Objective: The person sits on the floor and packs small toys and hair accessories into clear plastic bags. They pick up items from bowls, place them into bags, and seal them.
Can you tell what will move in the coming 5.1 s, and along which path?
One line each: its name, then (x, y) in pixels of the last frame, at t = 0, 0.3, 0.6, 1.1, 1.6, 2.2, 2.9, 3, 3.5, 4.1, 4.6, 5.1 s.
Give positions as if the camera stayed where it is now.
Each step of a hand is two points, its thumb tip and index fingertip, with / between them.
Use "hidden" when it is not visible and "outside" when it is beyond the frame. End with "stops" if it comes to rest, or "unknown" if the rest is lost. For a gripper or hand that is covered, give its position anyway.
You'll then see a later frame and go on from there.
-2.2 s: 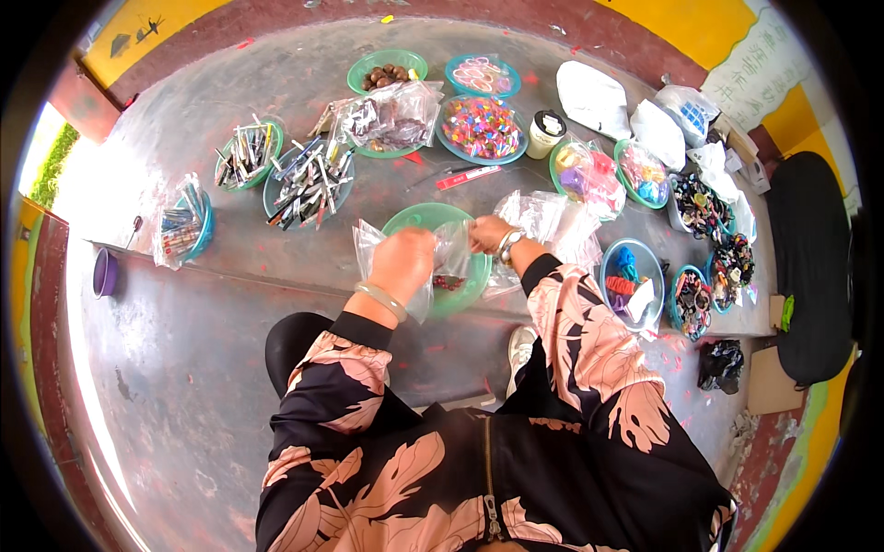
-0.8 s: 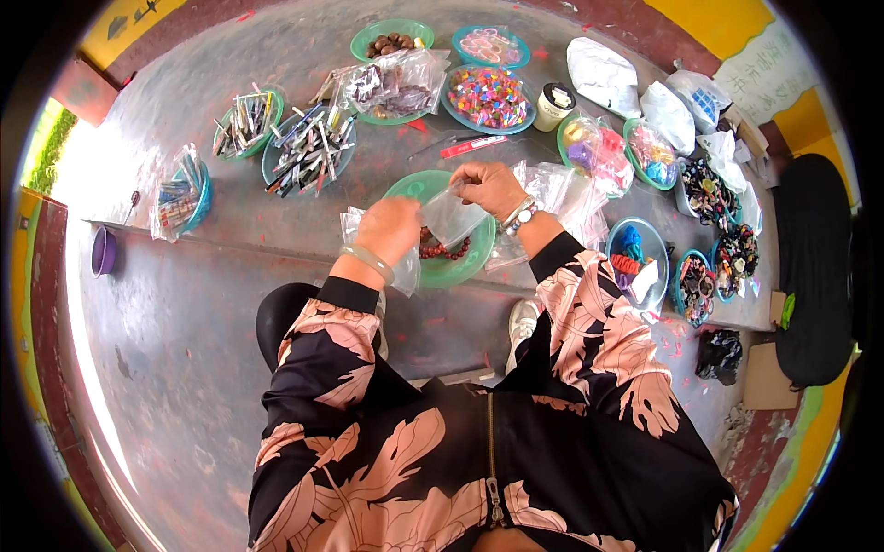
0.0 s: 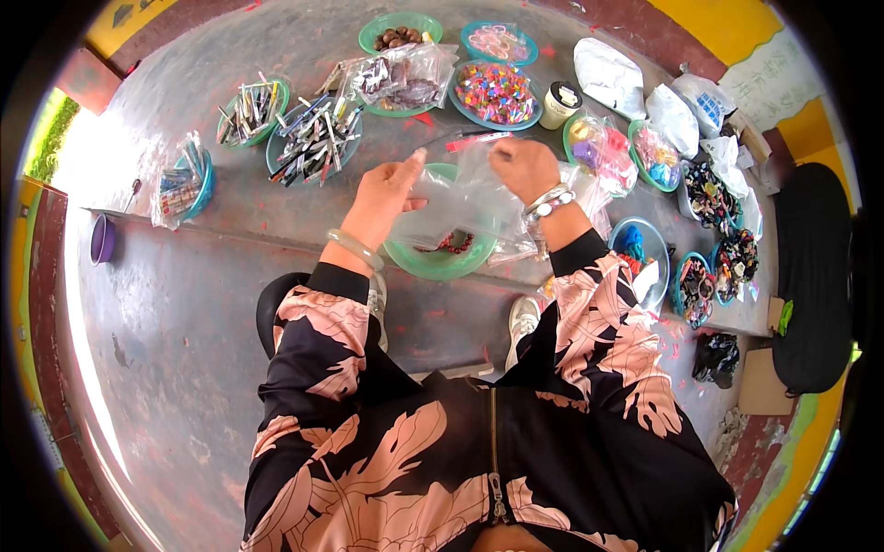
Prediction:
empty clear plastic bag: (435, 207) (454, 207) (457, 203) (450, 211) (467, 215) (430, 166) (426, 137) (371, 141) (341, 214) (365, 174) stops
clear zip bag: (481, 177) (475, 169) (461, 197) (453, 205) (470, 211) (431, 161) (427, 135) (373, 139) (342, 212) (366, 172) stops
left hand: (423, 161)/(421, 178) (443, 184)/(448, 177) (444, 180)/(447, 174) (440, 178)/(430, 160) (450, 215)/(443, 206) (377, 152)/(390, 147) (388, 142)/(382, 135) (334, 151)/(330, 144) (328, 229)/(326, 225) (350, 187)/(342, 198) (330, 192)/(331, 196) (445, 141)/(449, 146)
right hand: (493, 153)/(497, 157) (491, 147)/(491, 143) (467, 169)/(466, 166) (465, 180)/(460, 175) (490, 174)/(480, 169) (490, 127)/(485, 123) (491, 126)/(485, 124) (488, 125)/(475, 127) (496, 143)/(481, 151) (489, 152)/(477, 162) (593, 140)/(585, 141) (511, 228)/(522, 224)

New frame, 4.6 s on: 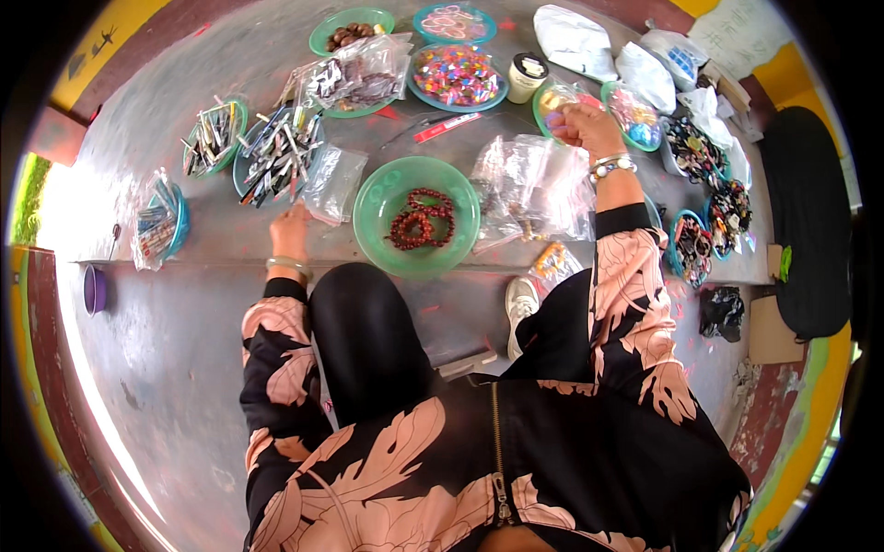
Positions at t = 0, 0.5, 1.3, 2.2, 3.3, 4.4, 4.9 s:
clear bag for dark bracelet: hidden (492, 185) (468, 173) (404, 220) (401, 201) (422, 252) (426, 234)
clear bag for yellow bracelet: hidden hidden (514, 197) (465, 146) (455, 135) (430, 147) (431, 132)
dark bead bracelet: hidden hidden (469, 187) (411, 230) (425, 213) stops
yellow bead bracelet: hidden hidden hidden (476, 167) hidden (420, 178) (405, 173)
left hand: (298, 207)/(300, 211) (398, 137)/(403, 141) (447, 169)/(449, 175) (380, 217)/(389, 208) (397, 184)/(387, 192) (400, 191)/(387, 174) (402, 177)/(396, 181)
right hand: (560, 108)/(551, 110) (489, 211)/(500, 206) (514, 156)/(507, 155) (415, 207)/(413, 204) (436, 157)/(445, 153) (471, 115)/(464, 119) (488, 112)/(477, 113)

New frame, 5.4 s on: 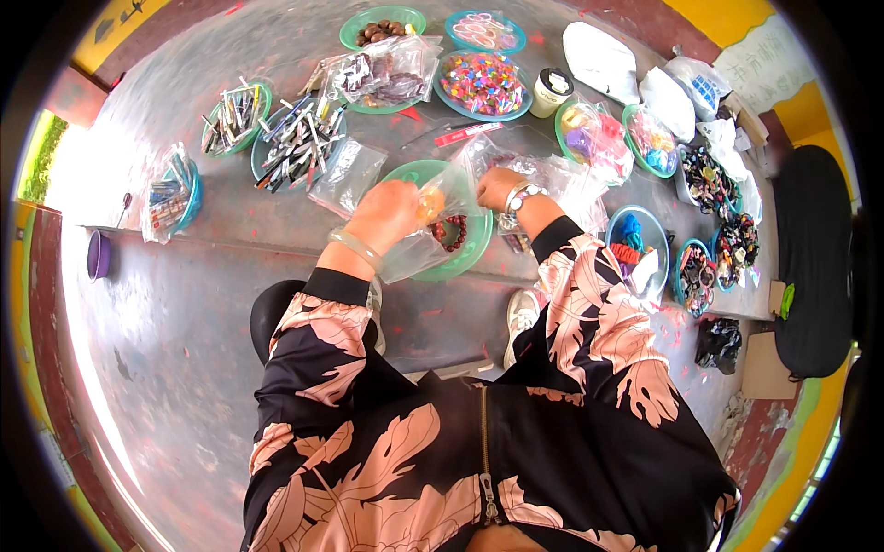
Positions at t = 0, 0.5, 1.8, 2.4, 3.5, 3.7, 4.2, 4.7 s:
clear bag for dark bracelet: (412, 254) (411, 252) (430, 194) (416, 157) (461, 159) (456, 162) (438, 175) (395, 134)
clear bag for yellow bracelet: (445, 196) (432, 205) (493, 96) (438, 149) (463, 156) (458, 159) (440, 171) (396, 131)
yellow bead bracelet: (430, 206) (429, 220) (416, 235) stops
left hand: (416, 205)/(408, 205) (421, 204)/(415, 201) (391, 157)/(405, 162) (388, 151)/(401, 153) (416, 165)/(418, 154) (426, 162)/(427, 148) (399, 155)/(407, 151) (359, 149)/(361, 148)
right hand: (482, 200)/(482, 196) (436, 205)/(433, 186) (506, 115)/(504, 107) (419, 202)/(411, 167) (496, 127)/(496, 125) (491, 127)/(490, 126) (478, 146)/(473, 139) (450, 122)/(446, 117)

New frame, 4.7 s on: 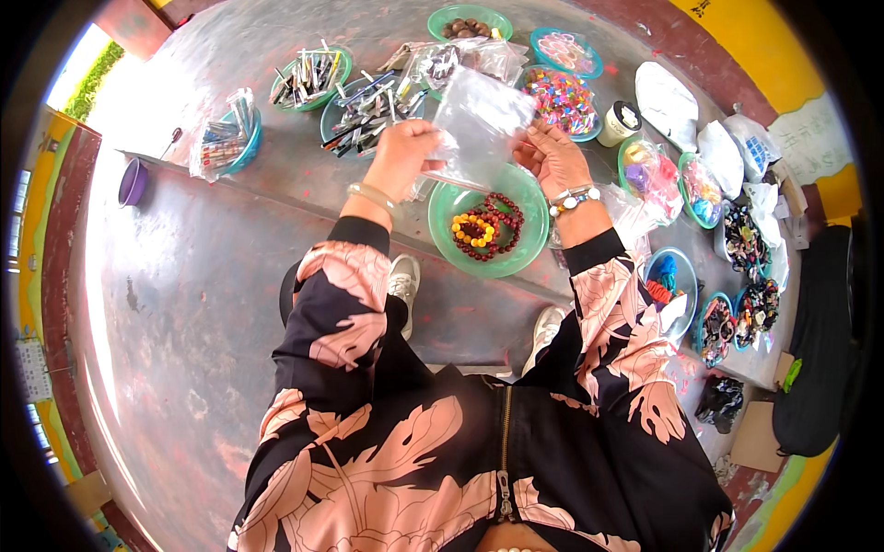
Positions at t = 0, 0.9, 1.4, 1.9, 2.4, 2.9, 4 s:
clear bag for dark bracelet: (478, 128) (430, 156) (430, 154) (421, 158) stops
clear bag for yellow bracelet: (481, 126) (433, 155) (432, 153) (424, 157) stops
left hand: (443, 133)/(444, 134) (416, 153)/(415, 145) (409, 161)/(408, 156) (390, 169)/(387, 165) (387, 165)/(387, 164) (406, 178)/(391, 161) (448, 156)/(441, 143)
right hand: (533, 129)/(530, 125) (506, 180)/(498, 177) (499, 191)/(490, 190) (493, 194)/(485, 196) (488, 201)/(480, 204) (477, 208)/(472, 212) (606, 216)/(611, 225)

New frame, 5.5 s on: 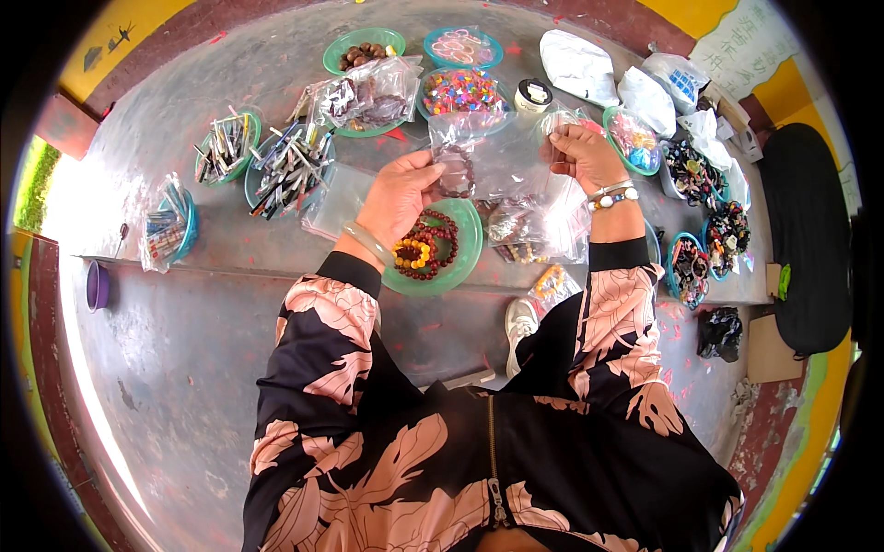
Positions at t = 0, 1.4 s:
clear bag for brown bracelet: (495, 155) (442, 205)
dark brown bead bracelet: (452, 171) (442, 245)
left hand: (443, 165)/(453, 157) (425, 195)/(427, 182)
right hand: (554, 134)/(548, 139) (450, 187)/(453, 184)

